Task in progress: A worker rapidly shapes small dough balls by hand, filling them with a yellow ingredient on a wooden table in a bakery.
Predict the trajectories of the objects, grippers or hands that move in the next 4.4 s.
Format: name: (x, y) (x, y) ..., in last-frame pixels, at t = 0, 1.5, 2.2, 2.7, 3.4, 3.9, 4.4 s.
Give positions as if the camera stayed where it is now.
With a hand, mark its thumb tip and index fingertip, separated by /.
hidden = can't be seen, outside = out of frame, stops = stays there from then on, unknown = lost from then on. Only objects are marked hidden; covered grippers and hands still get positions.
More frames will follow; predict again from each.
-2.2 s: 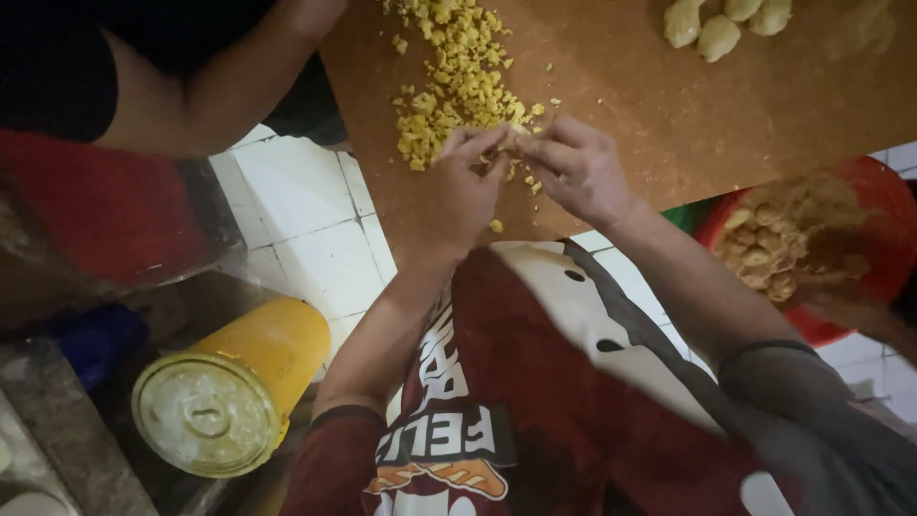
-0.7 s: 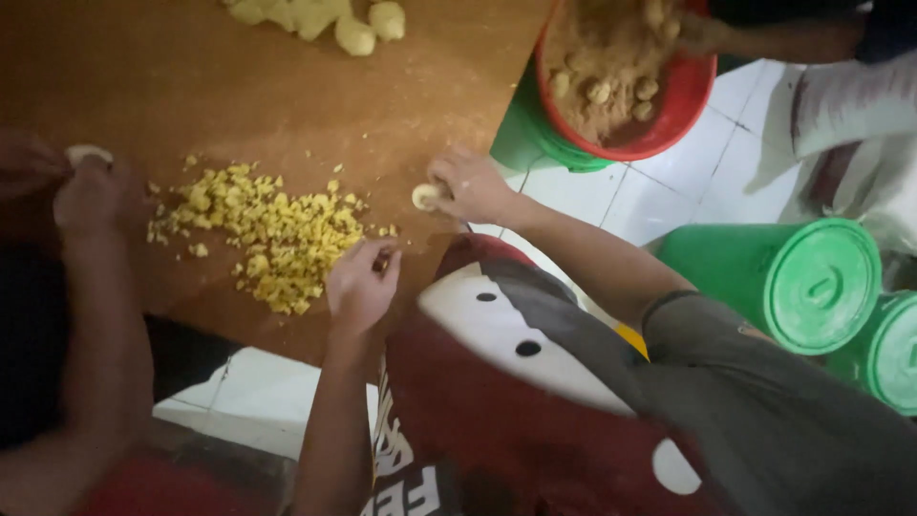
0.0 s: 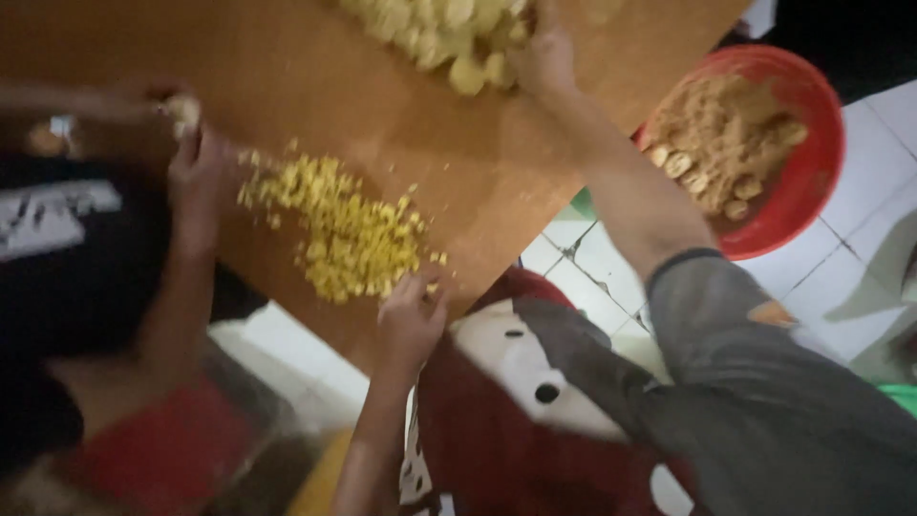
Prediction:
small dough piece: hidden (309, 363) (348, 275) (343, 306) (352, 263) (380, 257) (424, 257)
left hand: (444, 294)/(440, 282) (303, 365)/(294, 350) (342, 283)/(333, 274) (334, 310)/(330, 297) (358, 281)/(340, 257) (389, 286)/(374, 264) (420, 265)/(417, 250)
right hand: (515, 43)/(524, 18) (332, 266)/(327, 264) (366, 276)/(367, 270) (351, 255)/(365, 245) (361, 271)/(357, 236) (398, 290)/(384, 269) (433, 290)/(421, 275)

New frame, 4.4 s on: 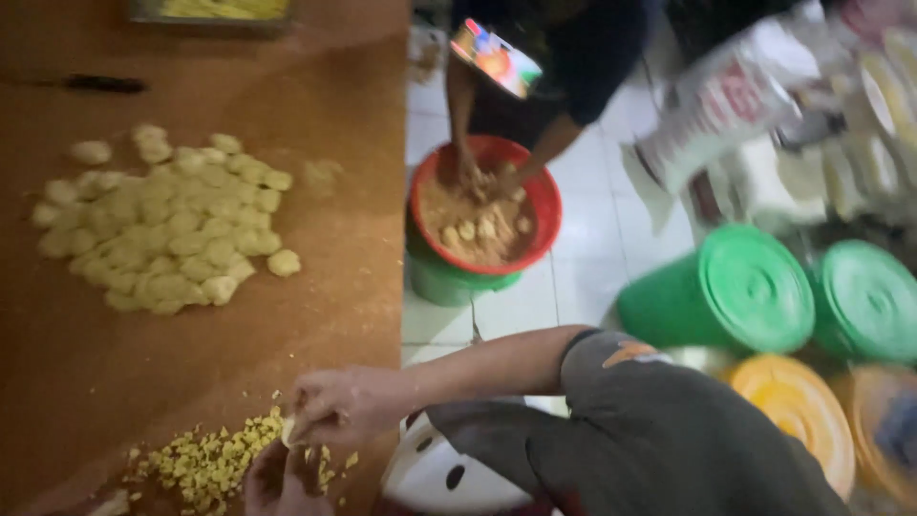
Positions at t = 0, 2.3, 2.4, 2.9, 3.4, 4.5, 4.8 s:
small dough piece: hidden hidden hidden (323, 496) outside (248, 481) (264, 482)
left hand: (300, 441)/(292, 434) (310, 486)/(297, 473) (328, 486)/(315, 474) (335, 494)/(315, 485) outside (262, 491)/(234, 490) (264, 497)/(243, 484)
right hand: (309, 445)/(290, 442) (311, 359)/(292, 313) (297, 373)/(289, 326) (327, 484)/(317, 469) (292, 472)/(279, 473) (263, 477)/(255, 462) (283, 484)/(235, 474)

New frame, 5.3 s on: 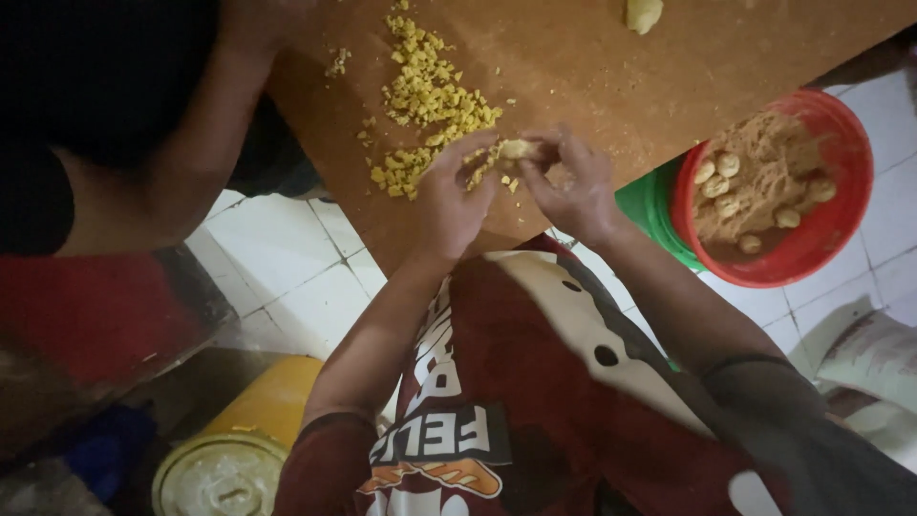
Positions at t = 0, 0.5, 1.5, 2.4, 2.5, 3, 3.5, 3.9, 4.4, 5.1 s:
small dough piece: (516, 149) (554, 165) hidden hidden hidden hidden hidden hidden hidden hidden
small dough piece: hidden hidden (582, 140) (570, 205) (491, 260) (353, 299) (449, 197) (457, 190) (450, 199) (502, 183)
left hand: (504, 171)/(496, 145) (494, 205)/(482, 194) (586, 151)/(582, 140) (508, 292)/(485, 243) (488, 284)/(469, 236) (351, 293)/(345, 276) (453, 199)/(442, 183) (467, 199)/(439, 176) (453, 212)/(453, 205) (500, 202)/(494, 175)
right hand: (517, 161)/(522, 156) (558, 175)/(557, 167) (597, 159)/(610, 135) (549, 207)/(558, 203) (496, 254)/(500, 242) (401, 224)/(400, 223) (467, 221)/(446, 190) (472, 200)/(458, 184) (463, 207)/(452, 174) (506, 200)/(500, 167)

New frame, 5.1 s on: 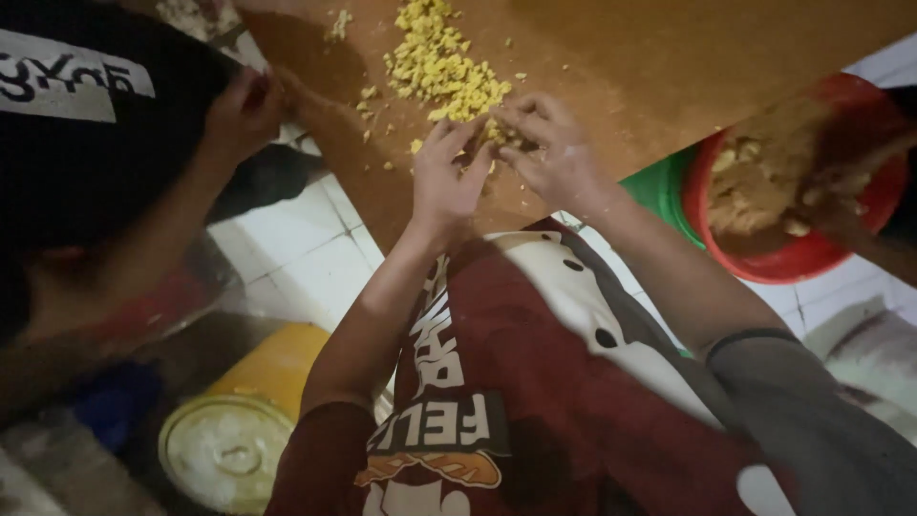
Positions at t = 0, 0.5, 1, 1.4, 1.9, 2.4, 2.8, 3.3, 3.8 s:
small dough piece: (494, 129) (521, 132) (581, 140) (575, 145) (584, 133) hidden hidden hidden hidden
small dough piece: hidden hidden hidden hidden hidden (634, 151) (584, 168) (526, 188) (347, 65)
left hand: (491, 149)/(486, 119) (512, 160)/(517, 147) (526, 129)/(510, 109) (559, 67)/(544, 50) outside (629, 125)/(625, 111) (513, 185)/(506, 171) (519, 223)/(495, 170) (359, 64)/(364, 53)
right hand: (499, 149)/(493, 110) (524, 151)/(531, 150) (578, 137)/(586, 137) (582, 149)/(584, 150) (584, 143)/(594, 127) (621, 150)/(642, 130) (588, 97)/(632, 44) (535, 188)/(540, 175) (387, 22)/(379, 3)

